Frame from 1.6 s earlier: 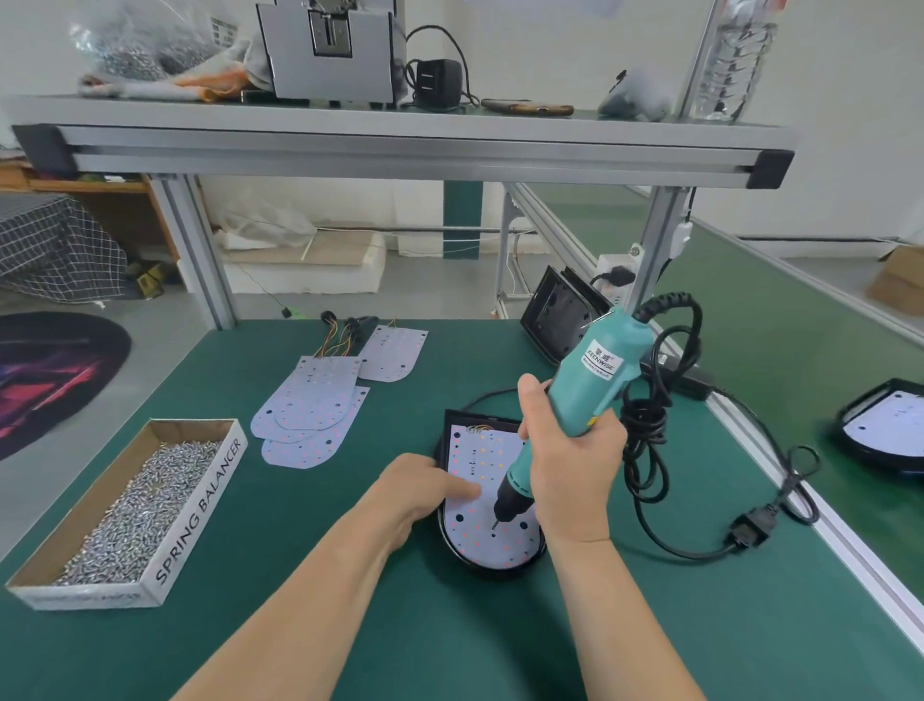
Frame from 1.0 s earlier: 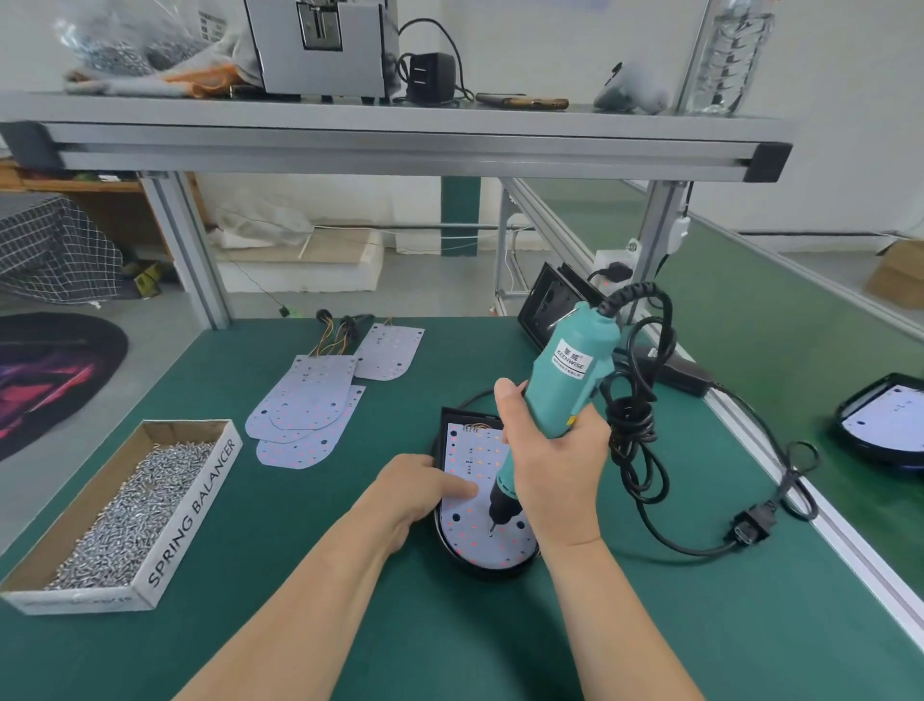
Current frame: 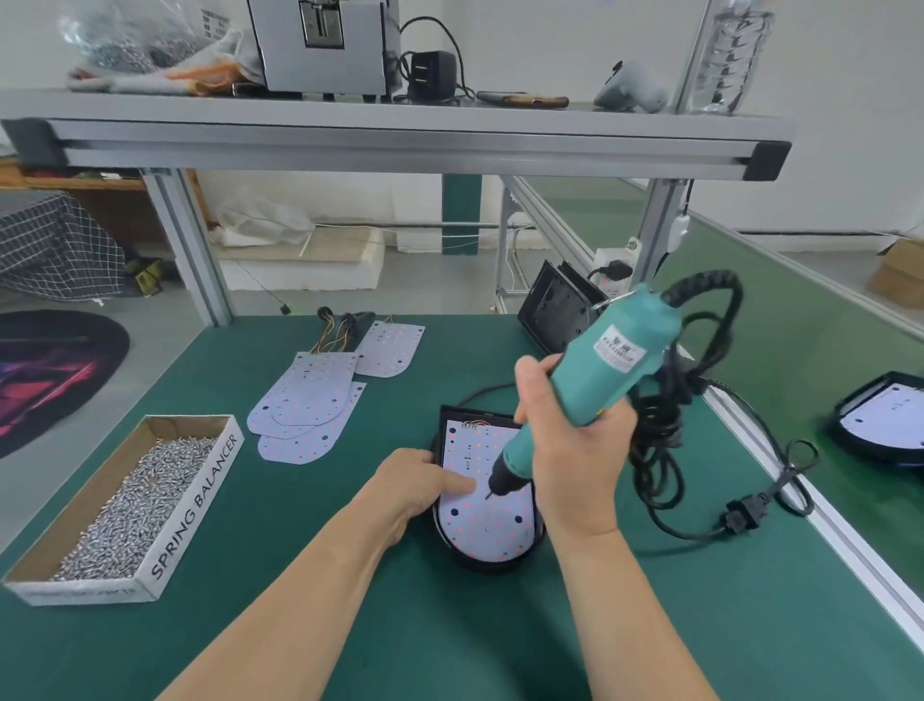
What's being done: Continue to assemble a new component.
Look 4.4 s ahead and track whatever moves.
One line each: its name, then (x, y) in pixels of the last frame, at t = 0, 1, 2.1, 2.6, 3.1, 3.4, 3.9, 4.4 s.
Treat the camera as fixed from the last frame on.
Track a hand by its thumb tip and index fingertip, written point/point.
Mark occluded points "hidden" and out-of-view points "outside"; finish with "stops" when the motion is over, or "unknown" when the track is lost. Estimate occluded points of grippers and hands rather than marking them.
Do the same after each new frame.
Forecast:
teal electric screwdriver: (589, 379) (611, 361) (622, 364) (629, 368) (639, 372) (643, 348) (562, 315) (535, 318)
small silver screw: hidden (443, 457) (454, 457) (462, 459) (468, 455) (472, 434) hidden hidden
left hand: (473, 486)/(461, 480) (426, 470)/(441, 463) (456, 467)/(464, 469) (462, 471)/(469, 470) (473, 466)/(482, 460) (417, 434)/(422, 474) (493, 477)/(470, 483) (490, 479)/(487, 474)
right hand: (525, 360)/(535, 393) (590, 313)/(591, 344) (588, 320)/(580, 351) (596, 324)/(584, 356) (600, 330)/(577, 360) (606, 307)/(584, 336) (522, 300)/(532, 332) (499, 301)/(508, 339)

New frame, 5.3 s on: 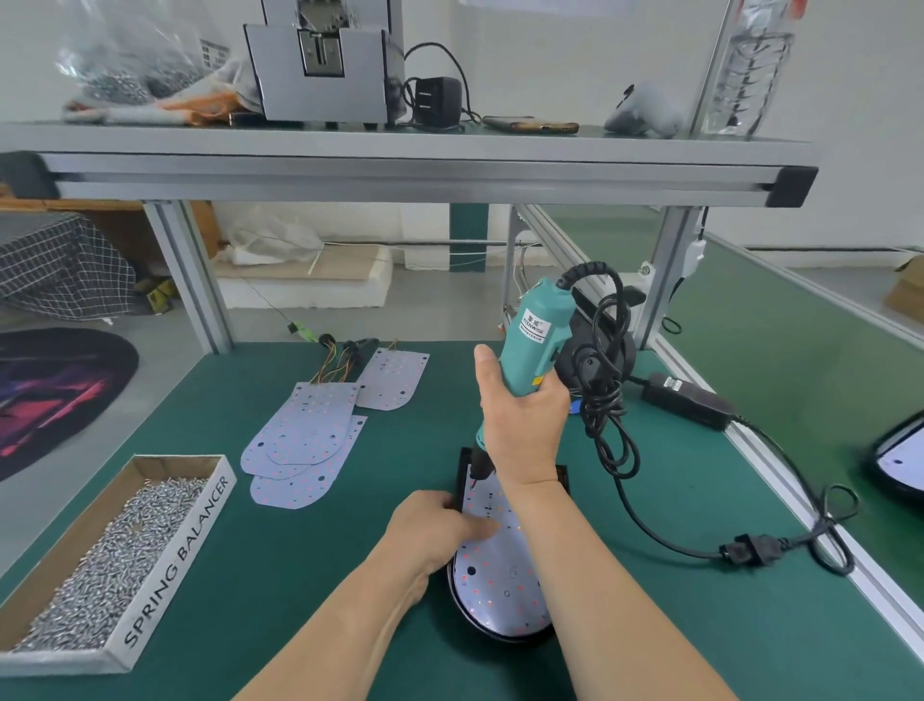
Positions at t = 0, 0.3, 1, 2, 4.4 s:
teal electric screwdriver: (525, 361) (618, 332) (698, 457) (681, 464) (681, 464)
black housing with fitted LED board: (500, 552) (507, 546) (506, 539) (505, 530) hidden
left hand: (492, 530)/(488, 521) (488, 529)/(484, 519) (483, 523)/(480, 517) (472, 483)/(447, 520) unknown
right hand: (480, 348)/(501, 385) (572, 304)/(568, 336) (632, 444)/(631, 400) (531, 511)/(538, 501) unknown

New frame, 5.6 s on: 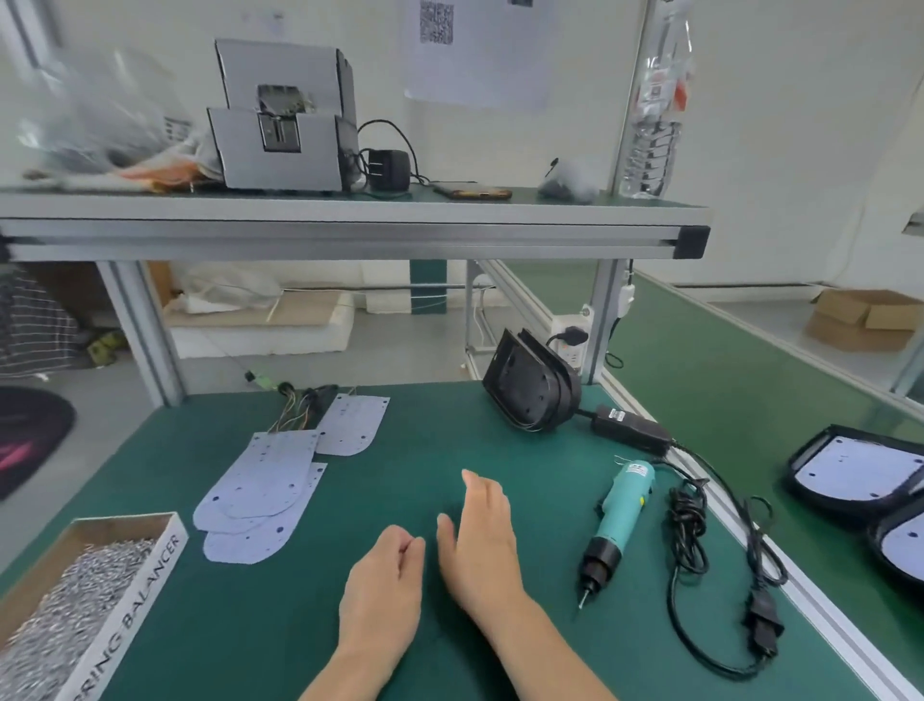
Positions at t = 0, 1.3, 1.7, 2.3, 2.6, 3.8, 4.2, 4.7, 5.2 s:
black plastic housing shell: (523, 382) (512, 378) (511, 375) (499, 369) (441, 469) (374, 584) stops
white LED board with cable: (267, 474) (267, 474) (267, 474) (273, 475) (263, 468) (207, 595) (200, 546) (263, 519) (300, 528)
left hand: (412, 536)/(409, 568) (162, 486)/(187, 473) (260, 417)/(266, 427) (277, 417)/(273, 421) (254, 405)/(256, 409) (325, 377)/(347, 366) (353, 383)/(352, 355) (356, 364)/(351, 400) (345, 375)/(339, 388)
right hand: (446, 509)/(467, 465) (534, 411)/(560, 381) (543, 386)/(561, 368) (552, 397)/(549, 398) (501, 463)/(495, 458) (400, 418)/(365, 366) (435, 314)/(408, 321) (415, 377)/(401, 316) (423, 423)/(424, 435)

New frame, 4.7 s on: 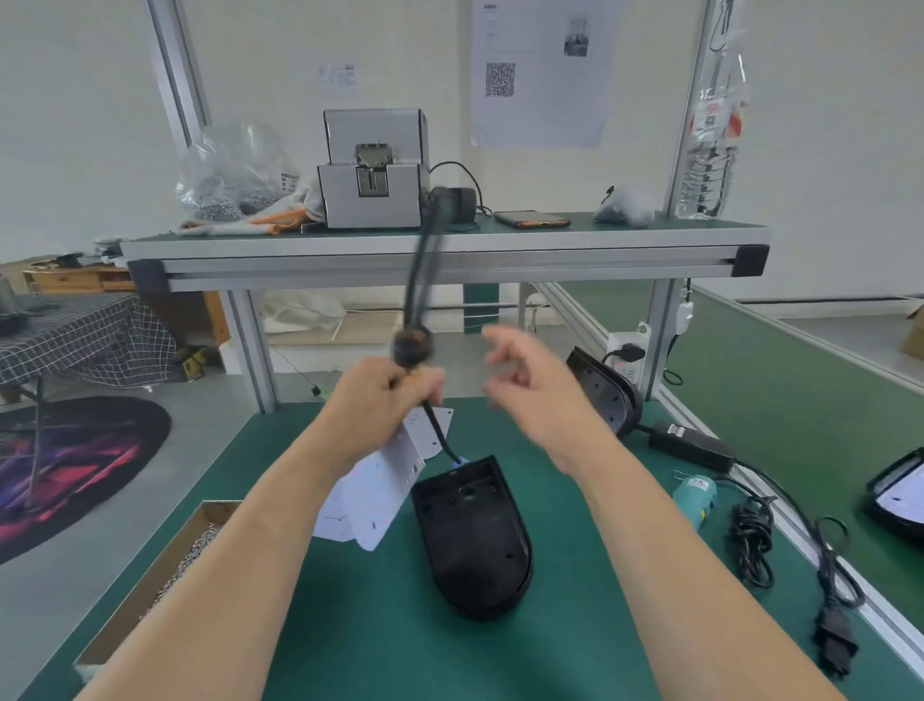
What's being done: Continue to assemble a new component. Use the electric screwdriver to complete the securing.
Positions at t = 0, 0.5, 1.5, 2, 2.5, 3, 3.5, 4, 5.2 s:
black plastic housing shell: (472, 536) (472, 536) (488, 525) (493, 517) (456, 493) (465, 534) (458, 490) (465, 513) (499, 446)
white LED board with cable: (381, 489) (398, 506) (411, 553) (411, 541) (383, 520) (386, 526) (378, 510) (366, 535) (524, 571)
left hand: (439, 373)/(435, 404) (426, 384)/(419, 395) (447, 463)/(442, 470) (454, 444)/(466, 440) (427, 418)/(446, 405) (442, 443)/(466, 448) (419, 410)/(441, 411) (422, 446)/(457, 438) (472, 384)/(489, 385)
right hand: (487, 386)/(475, 332) (490, 429)/(491, 440) (501, 432)/(511, 447) (521, 447)/(518, 399) (558, 485)/(539, 485) (432, 334)/(414, 306) (509, 361)/(492, 352) (494, 404)/(489, 409) (532, 413)/(518, 390)

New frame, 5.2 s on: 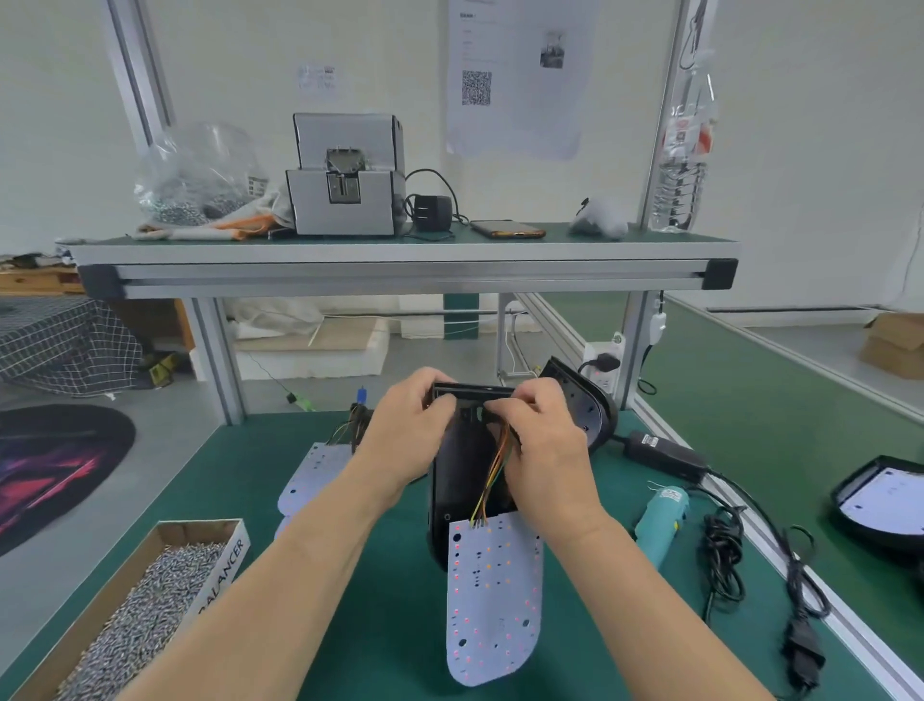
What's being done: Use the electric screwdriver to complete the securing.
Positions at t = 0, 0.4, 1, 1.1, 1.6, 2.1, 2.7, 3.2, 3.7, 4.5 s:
black plastic housing shell: (465, 470) (490, 472) (490, 489) (491, 492) (475, 504) (467, 559) (463, 544) (453, 556) (464, 549) (454, 555)
white LED board with cable: (494, 595) (504, 588) (495, 587) (495, 589) (479, 588) (465, 542) (461, 544) (452, 556) (464, 549) (456, 552)
left hand: (444, 398)/(462, 398) (455, 422)/(475, 423) (458, 445)/(482, 449) (458, 451)/(482, 453) (418, 469)/(462, 451) (430, 466)/(453, 470) (453, 492)/(449, 464) (437, 488)/(445, 468) (450, 472)/(454, 455) (445, 506)/(445, 463)
right hand: (506, 427)/(492, 404) (516, 423)/(519, 406) (512, 448)/(517, 445) (514, 448)/(517, 446) (521, 459)/(526, 454) (496, 487)/(487, 469) (489, 488)/(504, 449) (480, 509)/(456, 479) (504, 500)/(488, 500) (483, 477)/(486, 479)

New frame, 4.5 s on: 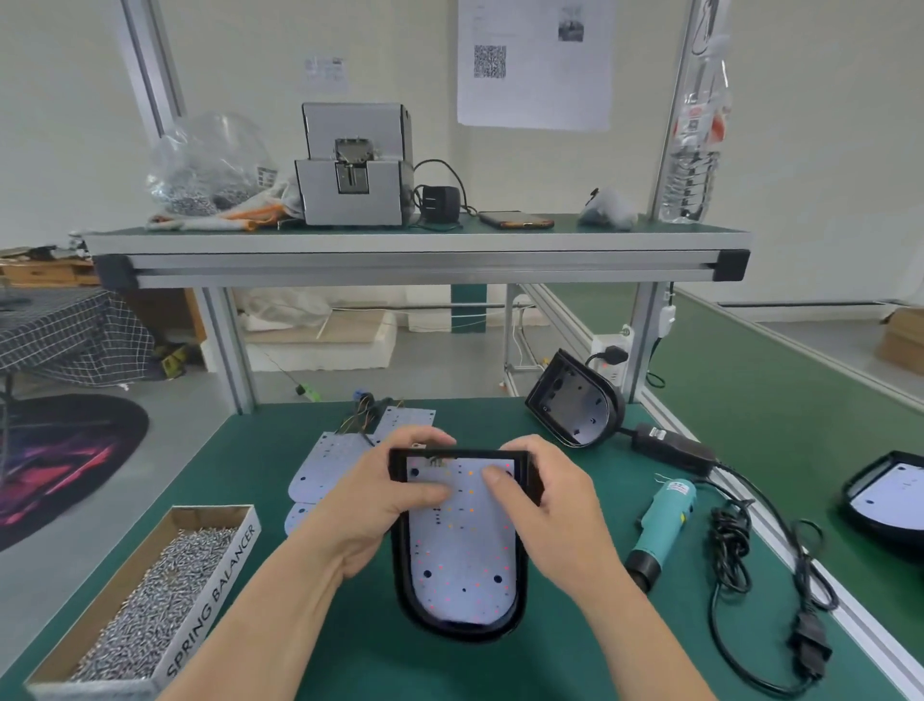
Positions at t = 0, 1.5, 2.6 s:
black plastic housing shell: (461, 542) (443, 573) (442, 532)
left hand: (451, 494)/(452, 451) (468, 504)/(465, 497) (445, 497)/(457, 501)
right hand: (490, 466)/(493, 468) (466, 488)/(492, 501) (446, 486)/(469, 494)

